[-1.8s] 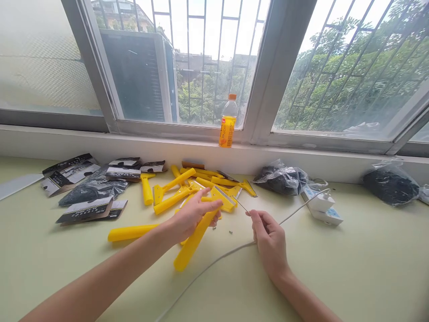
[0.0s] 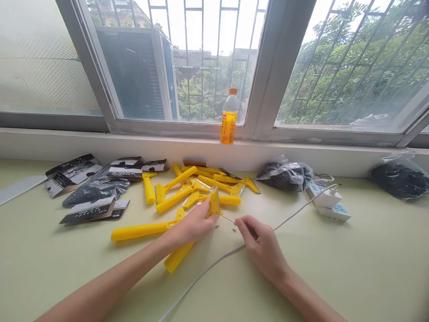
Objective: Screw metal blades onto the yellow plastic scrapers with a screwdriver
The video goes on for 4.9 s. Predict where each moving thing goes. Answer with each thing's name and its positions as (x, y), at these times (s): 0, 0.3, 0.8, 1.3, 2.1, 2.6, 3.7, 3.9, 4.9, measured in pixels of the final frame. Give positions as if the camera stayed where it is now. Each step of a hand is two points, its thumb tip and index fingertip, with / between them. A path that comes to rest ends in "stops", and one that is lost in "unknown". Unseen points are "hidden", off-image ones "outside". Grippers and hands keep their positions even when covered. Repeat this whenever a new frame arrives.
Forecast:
right hand: (236, 223)/(239, 233) (237, 222)/(240, 235) (237, 223)/(239, 234) (236, 222)/(239, 233) (237, 231)/(237, 237) (237, 225)/(240, 224) (239, 224)/(239, 227) (239, 222)/(243, 235) (237, 224)/(248, 242)

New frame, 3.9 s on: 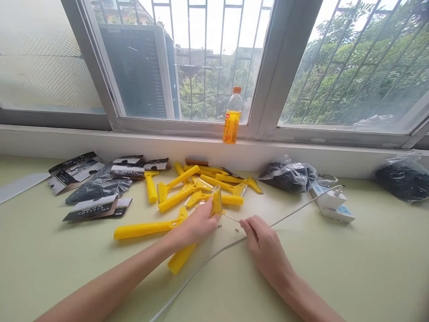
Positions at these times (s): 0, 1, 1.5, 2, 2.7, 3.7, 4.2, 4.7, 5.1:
right hand: (243, 222)/(246, 235) (240, 224)/(251, 242) (239, 225)/(251, 240) (239, 225)/(250, 239) (241, 223)/(249, 240) (240, 223)/(246, 230) (240, 222)/(240, 226) (242, 219)/(249, 240) (241, 220)/(244, 229)

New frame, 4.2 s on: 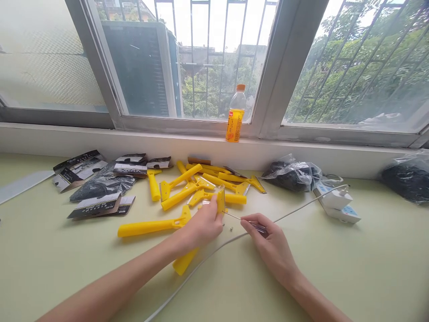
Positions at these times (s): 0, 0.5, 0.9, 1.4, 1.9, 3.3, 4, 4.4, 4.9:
left hand: (221, 214)/(221, 212) (222, 213)/(222, 212) (220, 213)/(220, 208) (219, 214)/(220, 205) (219, 213)/(219, 203) (219, 214)/(220, 210) (220, 214)/(216, 201) (220, 214)/(219, 214) (220, 214)/(218, 207)
right hand: (243, 221)/(243, 225) (246, 218)/(253, 239) (244, 220)/(247, 228) (244, 219)/(248, 226) (243, 220)/(246, 228) (241, 221)/(243, 223) stops

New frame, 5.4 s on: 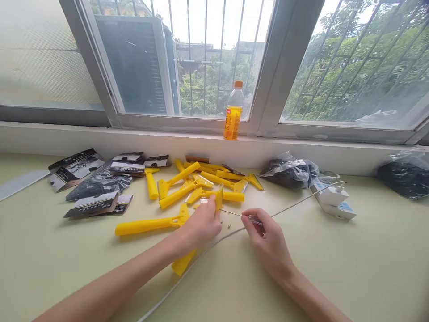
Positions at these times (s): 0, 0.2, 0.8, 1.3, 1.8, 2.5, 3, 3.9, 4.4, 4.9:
yellow plastic scraper: (199, 233) (197, 230) (198, 229) (196, 225) (197, 233) stops
left hand: (218, 212)/(218, 211) (215, 210)/(218, 206) (217, 216)/(220, 205) (217, 207)/(213, 208) (227, 208)/(219, 217) stops
right hand: (243, 217)/(244, 219) (247, 213)/(249, 219) (246, 213)/(247, 220) (248, 213)/(248, 219) (252, 216)/(249, 222) (251, 220)/(251, 229) (250, 217)/(248, 228) (249, 223)/(252, 231) (249, 219)/(250, 229) (249, 213)/(247, 230)

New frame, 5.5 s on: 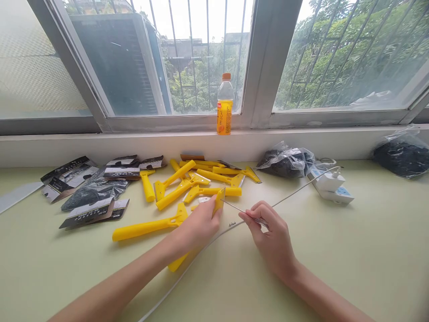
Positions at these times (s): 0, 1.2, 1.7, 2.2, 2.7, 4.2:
right hand: (245, 216)/(254, 225) (242, 214)/(244, 226) (246, 216)/(245, 220) (245, 221)/(241, 222) (237, 210)/(241, 231) (243, 217)/(253, 231)

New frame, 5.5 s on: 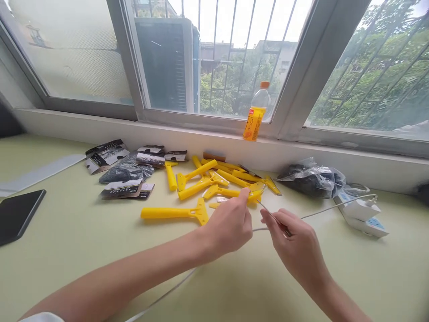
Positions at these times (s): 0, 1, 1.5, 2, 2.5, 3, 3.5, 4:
left hand: (247, 212)/(248, 192) (258, 207)/(258, 202) (245, 208)/(252, 201) (241, 213)/(251, 192) (236, 219)/(248, 196) (236, 218)/(248, 199) stops
right hand: (263, 216)/(269, 231) (266, 221)/(260, 220) (264, 217)/(260, 229) (261, 218)/(262, 226) (261, 218)/(260, 227) (264, 216)/(264, 227) stops

